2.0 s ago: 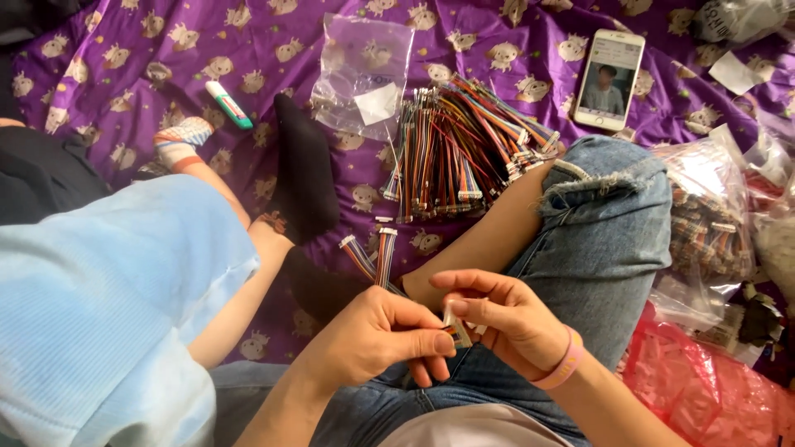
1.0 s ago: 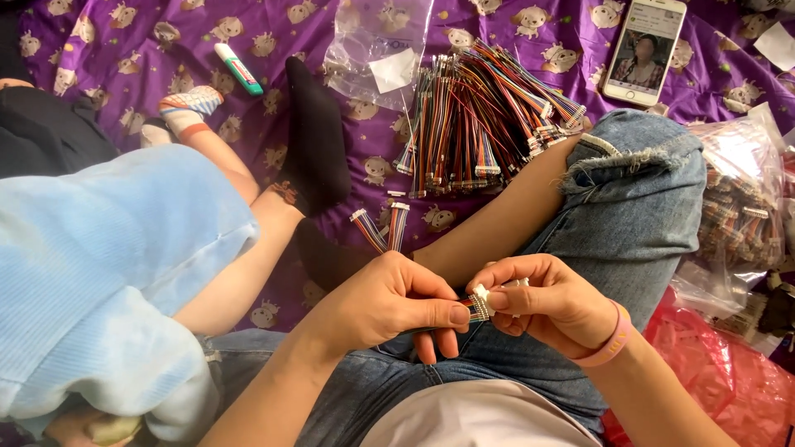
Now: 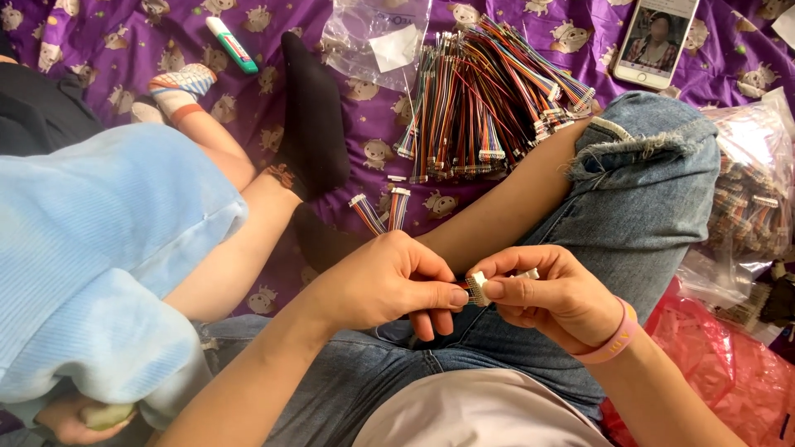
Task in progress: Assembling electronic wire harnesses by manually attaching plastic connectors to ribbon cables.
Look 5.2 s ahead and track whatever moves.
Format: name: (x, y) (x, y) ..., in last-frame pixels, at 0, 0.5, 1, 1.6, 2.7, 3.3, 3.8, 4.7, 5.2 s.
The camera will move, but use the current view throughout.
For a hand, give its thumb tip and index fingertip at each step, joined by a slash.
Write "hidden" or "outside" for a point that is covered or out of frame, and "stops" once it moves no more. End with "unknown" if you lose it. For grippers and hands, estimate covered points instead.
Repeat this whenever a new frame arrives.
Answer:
multicolored ribbon cable: (462, 288) (456, 281) (453, 281) (446, 281) (382, 240) (349, 224) stops
multicolored ribbon cable: hidden hidden hidden hidden hidden hidden hidden (458, 184) (437, 196)
small white plastic connector: (478, 283) (471, 276) (465, 276) (457, 277) (393, 188) (367, 175) stops
left hand: (454, 299)/(458, 314) (452, 294)/(452, 317) (446, 291)/(444, 320) (437, 290)/(431, 319) (393, 208)/(387, 193) (466, 147)/(467, 166) (492, 148)/(477, 172) (482, 253)/(498, 245) (466, 217)/(486, 219)
right hand: (491, 290)/(479, 279) (479, 288)/(474, 277) (465, 282)/(465, 274) (459, 284)/(460, 279) (561, 234)/(529, 229) (541, 238)/(515, 230) (532, 235)/(506, 228) (485, 265)/(473, 271) (478, 278)/(469, 283)

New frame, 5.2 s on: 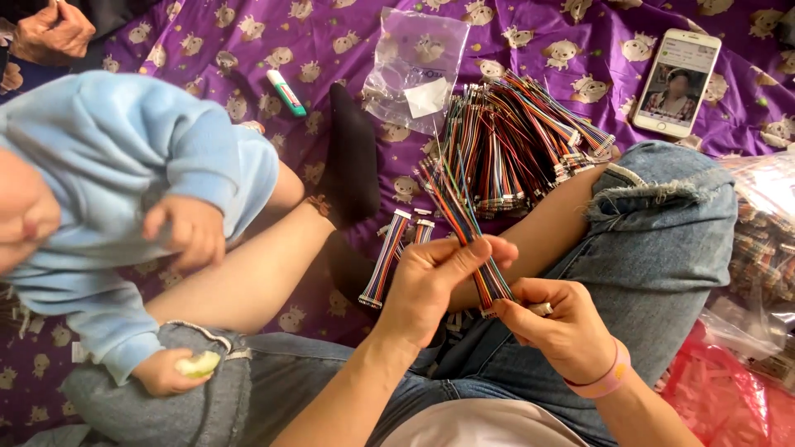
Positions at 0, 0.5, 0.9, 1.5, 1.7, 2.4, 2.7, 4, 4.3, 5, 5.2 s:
multicolored ribbon cable: (465, 233) (455, 278) (465, 331) (451, 329) (453, 327) (451, 341) (448, 336) (471, 275) (446, 280) (469, 317) (467, 318)
small white plastic connector: hidden hidden hidden hidden hidden hidden hidden hidden (492, 267) (468, 302) (484, 299)
left hand: (490, 254)/(509, 256) (449, 227)/(470, 220) (500, 292)/(516, 289) (492, 290)/(502, 291) (488, 292)/(500, 287) (489, 297)/(501, 296) (488, 292)/(501, 295) (479, 284)/(490, 279) (454, 288)/(465, 295) (474, 329)/(476, 337) (466, 327)/(468, 336)
right hand: (502, 312)/(493, 316) (483, 353)/(465, 352) (522, 256)/(479, 262) (503, 265)/(478, 258) (508, 264)/(482, 261) (494, 277)/(470, 270) (491, 269)/(473, 266) (494, 254)/(471, 257) (505, 273)/(476, 239) (480, 312)/(467, 302) (500, 305)/(486, 301)

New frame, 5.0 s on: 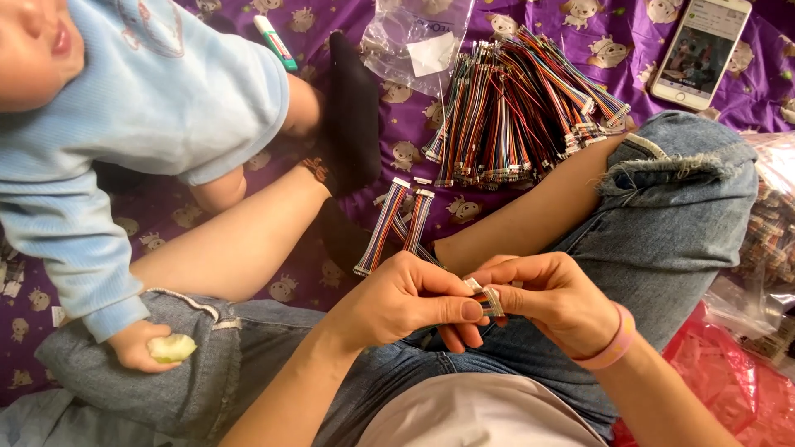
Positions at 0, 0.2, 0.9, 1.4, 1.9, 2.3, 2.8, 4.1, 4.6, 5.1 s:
multicolored ribbon cable: (475, 302) (475, 304) (471, 294) (464, 289) (463, 283) (460, 284) (465, 284) (461, 271) stops
small white plastic connector: (473, 286) (490, 283) (489, 285) (483, 284) (482, 275) (475, 280) (477, 282) (487, 264) stops
left hand: (481, 315)/(482, 324) (473, 313)/(474, 322) (463, 303)/(466, 321) (457, 302)/(462, 318) (462, 299)/(463, 319) (457, 299)/(462, 319) (458, 295)/(455, 320) (466, 274)/(469, 282) (470, 279)/(465, 289) (472, 273)/(465, 283)
right hand: (485, 297)/(472, 286) (506, 290)/(491, 285) (501, 296)/(485, 281) (494, 295)/(485, 280) (484, 286)/(483, 276) (479, 288)/(479, 282) (480, 290)/(480, 284) (496, 268)/(488, 264) (499, 265)/(491, 259) (497, 268)/(488, 266)

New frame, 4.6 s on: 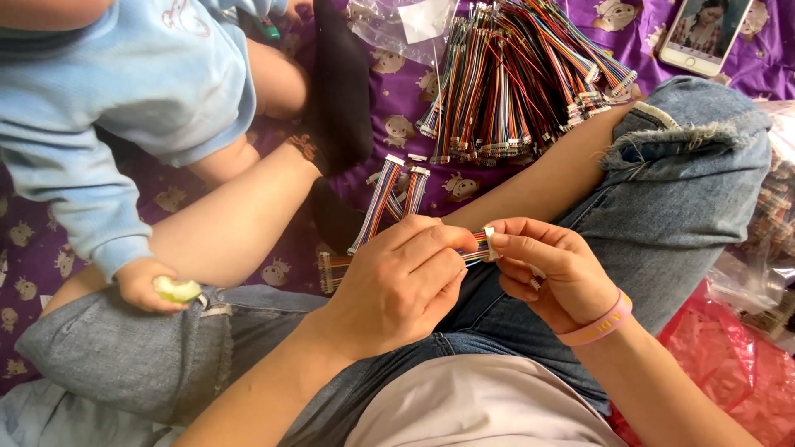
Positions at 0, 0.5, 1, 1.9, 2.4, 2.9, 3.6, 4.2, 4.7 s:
multicolored ribbon cable: (460, 253) (461, 254) (416, 224) (385, 219) stops
multicolored ribbon cable: hidden hidden hidden (504, 153) (472, 173) (445, 191) (434, 233) (458, 285) (448, 287)
small white plastic connector: (489, 241) (489, 243) (430, 220) (429, 184) stops
left hand: (467, 260)/(462, 270) (470, 253)/(461, 264) (414, 234)/(409, 225) (466, 204)/(472, 218) (492, 251)/(500, 244) (471, 225)/(490, 219) (442, 193)/(464, 185) (494, 253)/(508, 258) (483, 250)/(493, 262)
right hand: (497, 244)/(488, 237) (495, 246)/(486, 244) (496, 227)/(476, 223) (476, 215)/(469, 237) (478, 267)/(469, 260) (477, 283)/(476, 291) (478, 290)/(459, 283) (508, 213)/(484, 216) (491, 222)/(482, 227)

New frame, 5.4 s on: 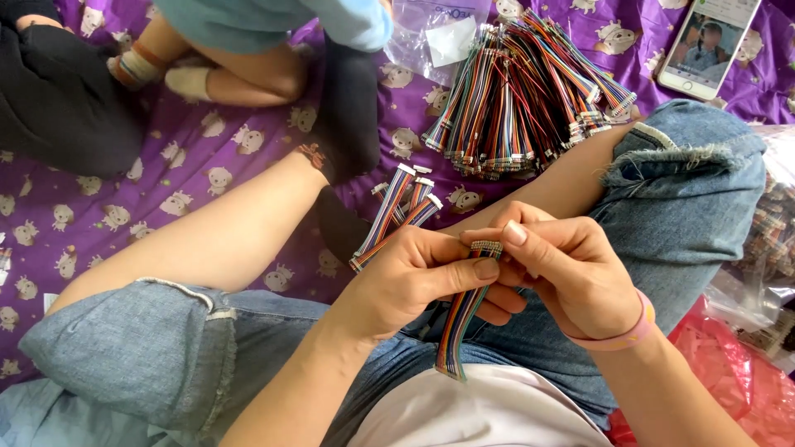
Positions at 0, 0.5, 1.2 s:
multicolored ribbon cable: (463, 310) (488, 250) (469, 273)
left hand: (491, 269)/(511, 271) (503, 265)/(508, 269) (475, 288)/(481, 295)
right hand: (512, 234)/(475, 233) (512, 225)/(492, 230) (510, 266)/(489, 233)

